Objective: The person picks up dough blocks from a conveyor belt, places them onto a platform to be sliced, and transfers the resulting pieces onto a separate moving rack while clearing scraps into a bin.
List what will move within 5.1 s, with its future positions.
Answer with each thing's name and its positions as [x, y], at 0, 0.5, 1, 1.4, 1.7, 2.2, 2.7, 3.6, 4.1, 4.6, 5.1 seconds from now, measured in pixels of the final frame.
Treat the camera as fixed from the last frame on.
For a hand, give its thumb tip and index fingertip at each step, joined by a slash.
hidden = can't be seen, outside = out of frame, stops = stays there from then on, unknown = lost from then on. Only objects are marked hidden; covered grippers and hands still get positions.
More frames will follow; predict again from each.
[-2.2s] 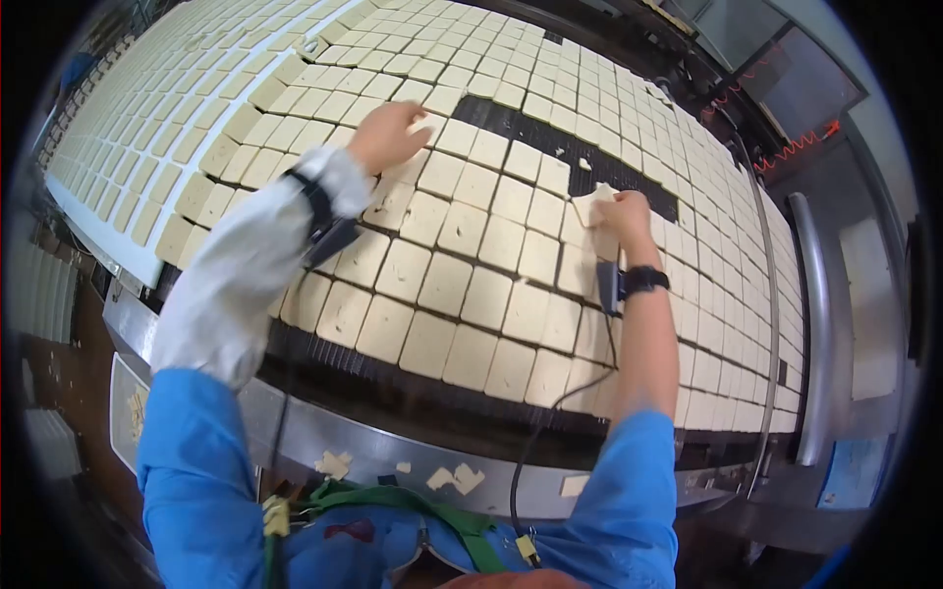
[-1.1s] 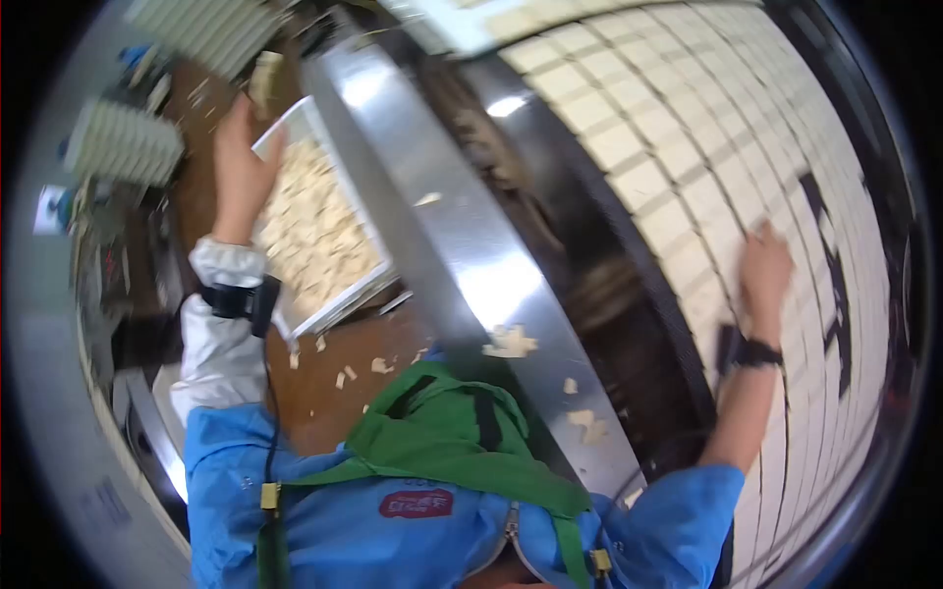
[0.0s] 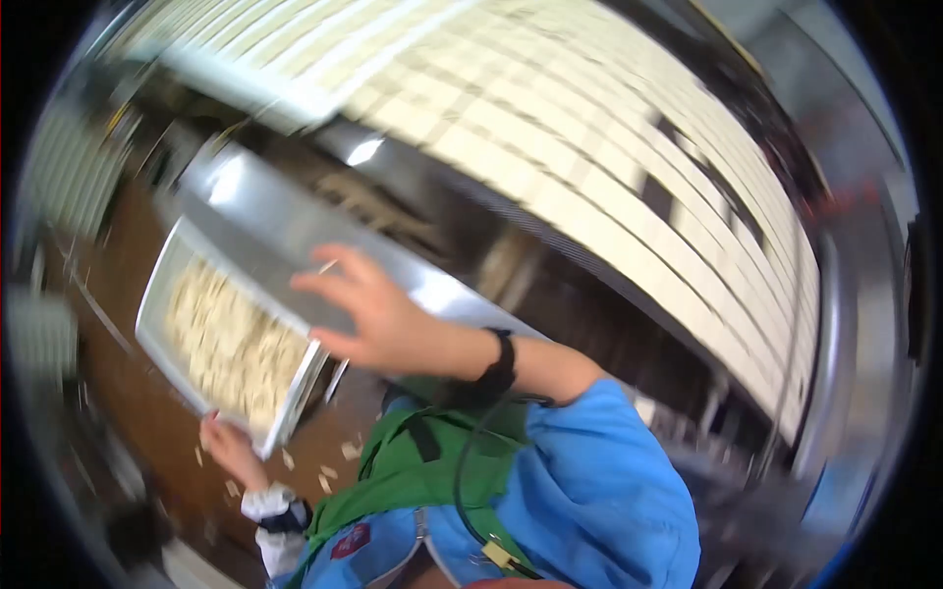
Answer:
long thin metal rod: [509, 267] [731, 117] [744, 157] [719, 133] [699, 116] [493, 191] [222, 347] hidden hidden hidden hidden
left hand: [214, 418]/[217, 408] [731, 182]/[734, 171] [751, 193]/[750, 188] [740, 156]/[739, 152] [739, 165]/[730, 161] [249, 257]/[254, 258] [189, 273]/[168, 258] unknown
right hand: [322, 335]/[304, 280] [707, 432]/[721, 423] [722, 445]/[730, 440] [706, 434]/[716, 428] [714, 428]/[724, 423] [714, 338]/[727, 322] [567, 94]/[583, 92] unknown

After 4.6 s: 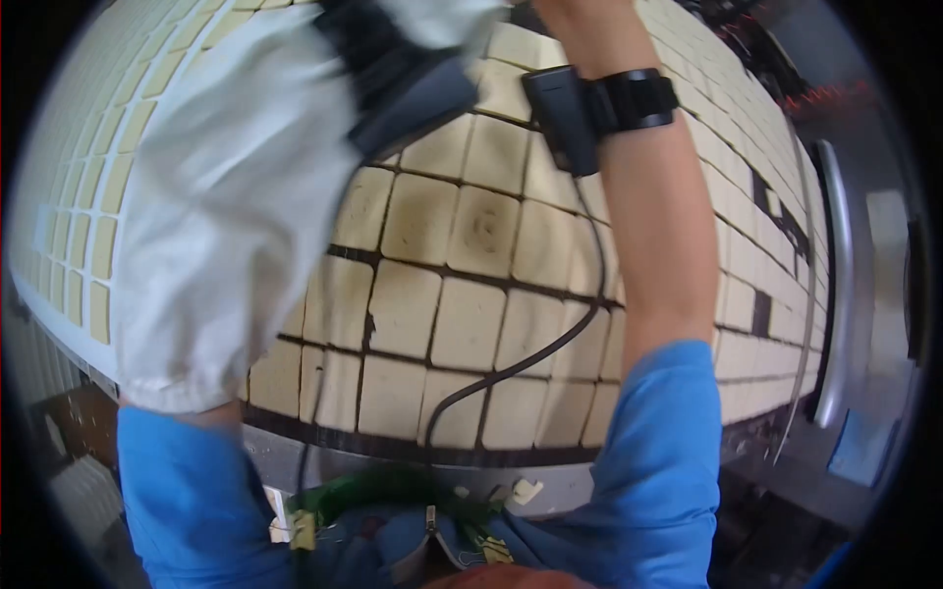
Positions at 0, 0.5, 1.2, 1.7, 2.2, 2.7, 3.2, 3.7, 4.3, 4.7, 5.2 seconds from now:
left hand: outside [155, 543]/[123, 504] outside outside outside/[196, 588] unknown

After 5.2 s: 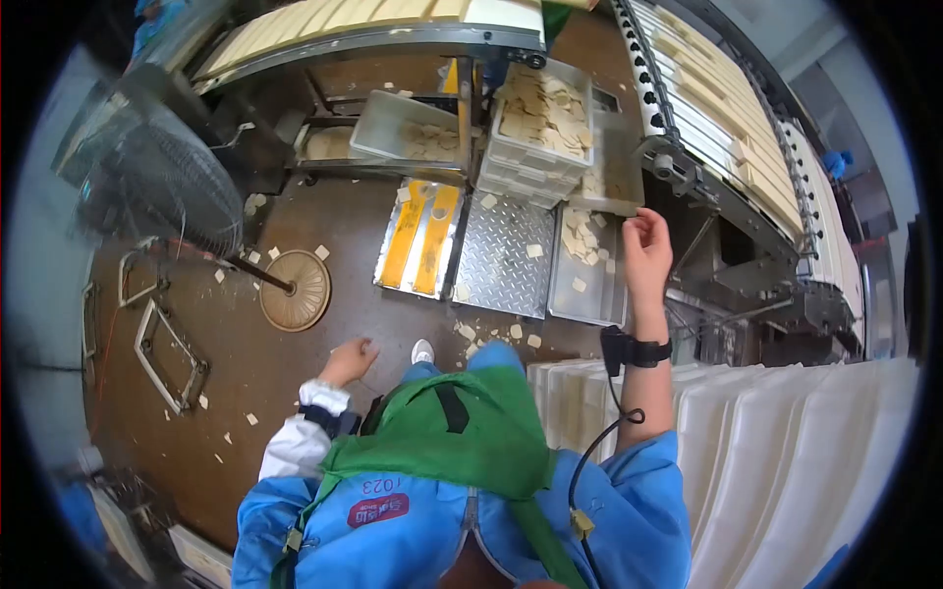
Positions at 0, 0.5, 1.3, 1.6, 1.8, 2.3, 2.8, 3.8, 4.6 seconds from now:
long dough block: hidden outside outside outside outside outside [629, 12] [731, 100] [731, 100]
left hand: [377, 348]/[367, 341] [488, 120]/[483, 114] [474, 19]/[453, 18] outside/[456, 6] outside/[459, 10] [501, 8]/[482, 1] [591, 6]/outside [660, 55]/[658, 48] [454, 4]/[443, 1]
right hand: [627, 224]/[636, 211] [671, 110]/[690, 113] outside outside outside outside [659, 33]/[662, 19] [702, 62]/[710, 65] [644, 8]/[655, 6]

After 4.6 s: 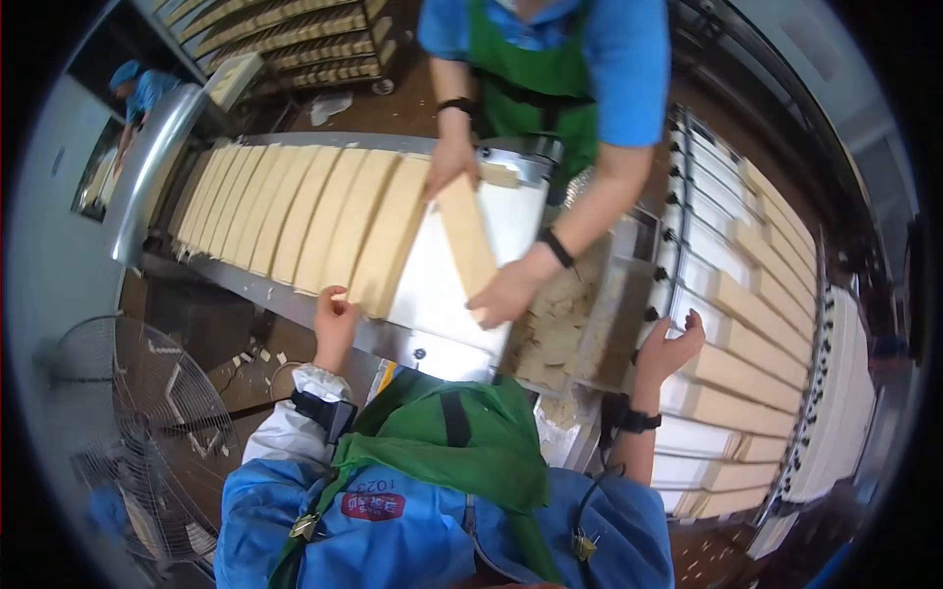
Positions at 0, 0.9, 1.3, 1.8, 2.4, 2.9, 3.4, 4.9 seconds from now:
long dough block: [390, 236] [386, 237] [447, 263] [602, 394] [685, 439] [700, 442] [709, 445] [743, 423]
left hand: [360, 304]/[348, 291] [364, 304]/[362, 277] [393, 310]/[392, 262] [531, 386]/[556, 349] [654, 442]/[659, 418] [661, 435]/[661, 427] [672, 439]/[674, 433] [628, 376]/[630, 367]
right hand: [668, 319]/[691, 313] [393, 174]/[410, 152] [481, 242]/[518, 222] [636, 415]/[659, 398] [741, 424]/[732, 438] [748, 432]/[752, 449] [749, 438]/[755, 453] [684, 435]/[725, 429]

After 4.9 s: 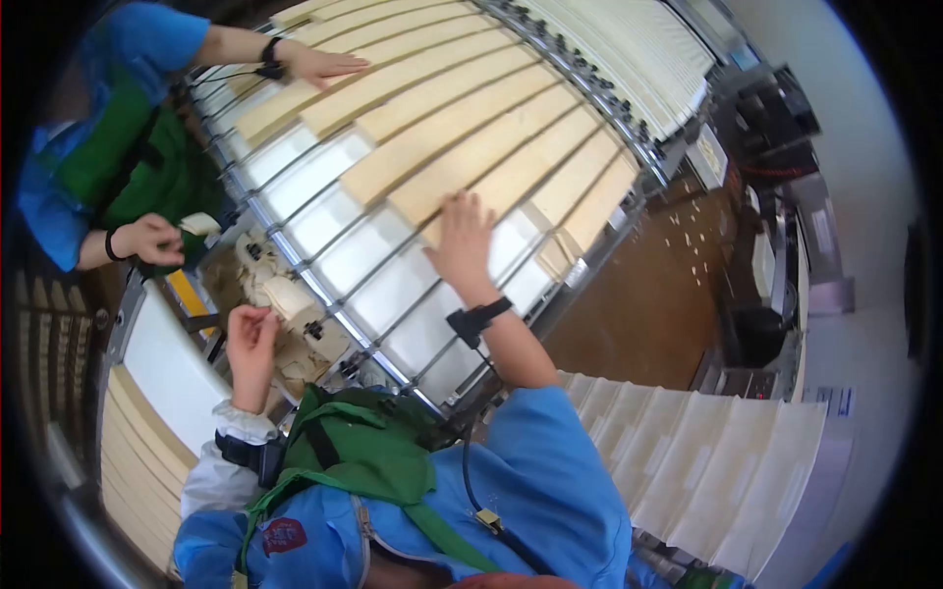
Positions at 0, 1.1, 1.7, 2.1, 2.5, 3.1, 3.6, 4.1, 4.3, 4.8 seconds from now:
long dough block: hidden [149, 443] [150, 434] [166, 414] [281, 381] [483, 293] [512, 260] [496, 251] stops
long dough block: hidden [156, 448] [156, 448] [156, 448] [156, 448] [156, 448] [156, 448] [156, 448] [156, 448] [171, 430]
left hand: [271, 318]/[261, 313] [196, 488]/[182, 477] [187, 475]/[172, 460] [192, 460]/[168, 441] [258, 440]/[237, 392] [434, 350]/[419, 306] [406, 347]/[392, 309] [199, 461]/[181, 452] [207, 494]/[194, 495] [190, 497]/[177, 488]
right hand: [427, 248]/[451, 195] [125, 418]/[112, 394] [122, 390]/[117, 364] [186, 383]/[157, 359] [344, 349]/[330, 315] [529, 275]/[527, 237] [439, 318]/[460, 271] [292, 353]/[276, 324] [182, 462]/[161, 452] [121, 425]/[108, 406]

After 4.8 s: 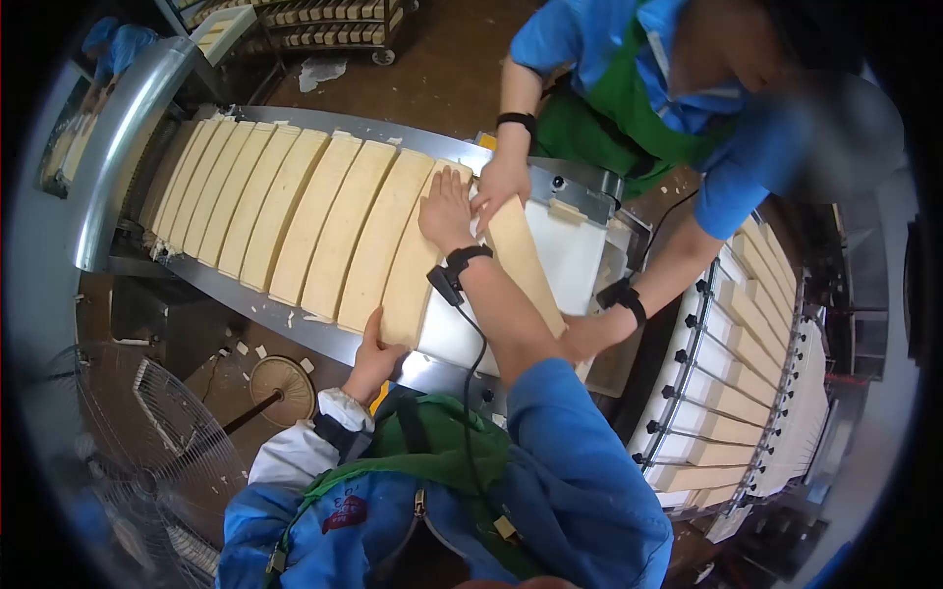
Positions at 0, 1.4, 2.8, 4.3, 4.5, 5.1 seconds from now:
long dough block: [417, 258] [645, 479] [675, 506] [697, 502] [697, 502] hidden
long dough block: [343, 228] [343, 228] [343, 228] [343, 228] [413, 263] [448, 270]
left hand: [403, 348]/[379, 309] [612, 500]/[634, 462] [643, 505]/[649, 499] [415, 360]/[384, 336] [405, 346]/[372, 315] [428, 344]/[405, 303]
right hand: [425, 200]/[440, 171] [667, 500]/[692, 483] [709, 490]/[714, 504] [504, 298]/[509, 275] [422, 211]/[436, 179] [465, 210]/[495, 189]

